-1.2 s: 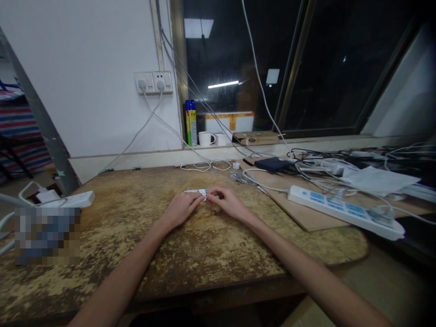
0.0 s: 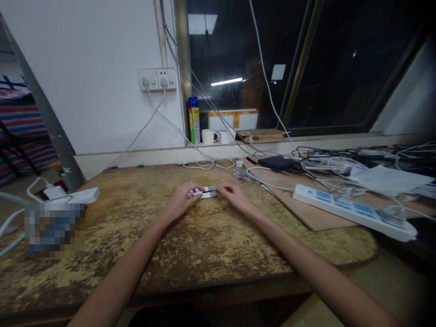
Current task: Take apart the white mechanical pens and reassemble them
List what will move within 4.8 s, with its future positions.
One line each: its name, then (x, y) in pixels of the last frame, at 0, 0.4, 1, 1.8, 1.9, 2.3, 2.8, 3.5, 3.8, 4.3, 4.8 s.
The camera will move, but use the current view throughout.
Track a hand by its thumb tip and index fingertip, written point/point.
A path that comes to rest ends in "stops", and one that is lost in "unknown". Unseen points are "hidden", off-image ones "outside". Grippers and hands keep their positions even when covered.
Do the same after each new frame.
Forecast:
white mechanical pen barrel: (199, 193) (194, 192) (189, 191) (189, 190) stops
grey pen grip with refill: (218, 189) (220, 189) (222, 184) (225, 182) (225, 182) (226, 183) (226, 183) (224, 179) (224, 179) stops
left hand: (202, 195)/(205, 192) (201, 192)/(204, 189) (195, 192)/(198, 188) (195, 191)/(198, 187) (195, 191)/(198, 187) (196, 191)/(199, 188) (198, 191)/(201, 188) (195, 187)/(198, 186) (195, 187)/(198, 186) stops
right hand: (218, 188)/(216, 194) (220, 184)/(219, 195) (223, 184)/(222, 184) (228, 178)/(226, 185) (229, 178)/(227, 187) (230, 178)/(229, 188) (231, 178)/(230, 187) (227, 178)/(226, 180) (226, 179)/(225, 178) (226, 179)/(225, 177) (223, 181)/(222, 180)

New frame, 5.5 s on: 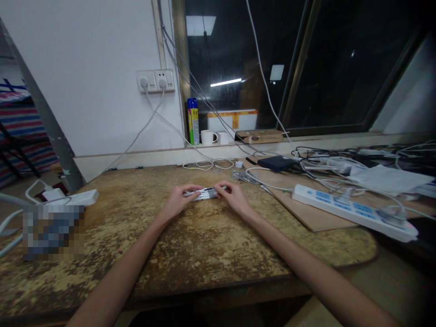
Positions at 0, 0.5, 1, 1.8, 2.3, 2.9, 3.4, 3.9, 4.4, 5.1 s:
right hand: (216, 186)/(214, 189) (224, 183)/(221, 180) (222, 184)/(220, 181) (221, 186)/(218, 183) (213, 192)/(210, 190) stops

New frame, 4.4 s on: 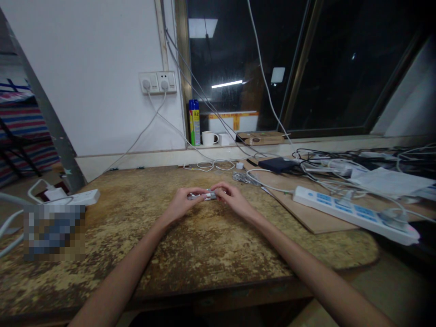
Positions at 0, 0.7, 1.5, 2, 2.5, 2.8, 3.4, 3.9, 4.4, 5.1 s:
white mechanical pen barrel: (200, 195) (199, 189) (219, 181) (225, 180) (227, 179) (227, 178) (227, 178) (227, 178) (228, 177) (204, 184)
left hand: (207, 197)/(210, 194) (204, 191)/(202, 189) (190, 184)/(195, 185) (193, 186)/(198, 189) (193, 187)/(199, 190) (194, 187)/(199, 190) (194, 188)/(199, 191) (194, 188)/(200, 190) (194, 188)/(200, 191) (201, 188)/(203, 180)
right hand: (215, 191)/(211, 192) (215, 190)/(210, 190) (222, 161)/(222, 168) (232, 162)/(230, 169) (234, 162)/(231, 167) (234, 162)/(230, 166) (234, 162)/(230, 166) (234, 164)/(231, 166) (235, 162)/(231, 165) (205, 184)/(205, 184)

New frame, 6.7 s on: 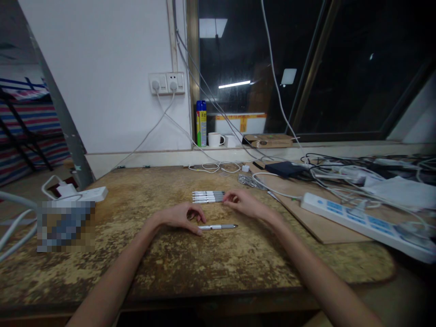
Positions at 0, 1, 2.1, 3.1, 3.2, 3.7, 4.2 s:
white mechanical pen barrel: (204, 201) (204, 201) (204, 201) (210, 195) (210, 195) (207, 193) (199, 191)
grey pen grip with refill: (219, 200) (219, 200) (219, 200) (222, 195) (222, 196) (224, 191) (227, 187)
left hand: (204, 233)/(206, 224) (211, 199)/(214, 199) (207, 198)/(208, 200) (208, 197)/(207, 203) (208, 197)/(208, 203) (206, 195)/(212, 195) (203, 192)/(209, 191)
right hand: (225, 205)/(224, 205) (221, 201)/(219, 200) (215, 198)/(215, 199) (216, 195)/(214, 197) (216, 195)/(214, 197) (220, 194)/(218, 191) (227, 187)/(224, 186)

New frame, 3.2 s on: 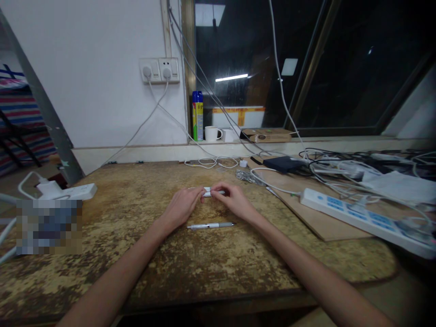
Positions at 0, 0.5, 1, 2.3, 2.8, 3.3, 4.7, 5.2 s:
white mechanical pen barrel: (206, 193) (203, 190) (194, 189) (182, 185) (183, 186) (184, 186) (186, 185) (187, 183)
grey pen grip with refill: (219, 193) (221, 187) (224, 183) (224, 177) stops
left hand: (204, 194)/(204, 200) (202, 192)/(209, 192) (199, 189)/(205, 188) (188, 185)/(192, 181) (187, 188)/(193, 183) (187, 188)/(193, 183) (189, 188)/(192, 183) (190, 185)/(193, 181)
right hand: (213, 192)/(211, 194) (217, 191)/(215, 187) (225, 183)/(222, 182) (225, 178)/(226, 178) (226, 178)/(226, 177) (226, 179)/(227, 177) (228, 175)/(227, 177) (230, 174)/(227, 183)

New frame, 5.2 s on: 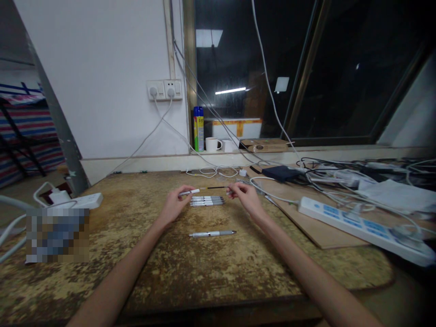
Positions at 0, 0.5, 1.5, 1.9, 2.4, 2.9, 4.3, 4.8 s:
white mechanical pen barrel: (190, 193) (192, 193) (198, 198) (196, 197) (196, 197) (197, 199) (195, 198) (198, 201)
grey pen grip with refill: (226, 187) (226, 188) (218, 196) (219, 195) (218, 196) (217, 198) (221, 193) (219, 197)
left hand: (193, 194)/(196, 191) (194, 195)/(197, 191) (201, 201)/(205, 197) (201, 199)/(205, 196) (202, 199)/(205, 196) (202, 201)/(205, 198) (201, 199)/(204, 197) (204, 202)/(207, 200)
right hand: (230, 184)/(227, 192) (229, 184)/(227, 193) (219, 195)/(218, 200) (219, 195)/(218, 199) (218, 196)/(217, 201) (217, 198)/(216, 205) (221, 195)/(220, 192) (216, 199)/(214, 196)

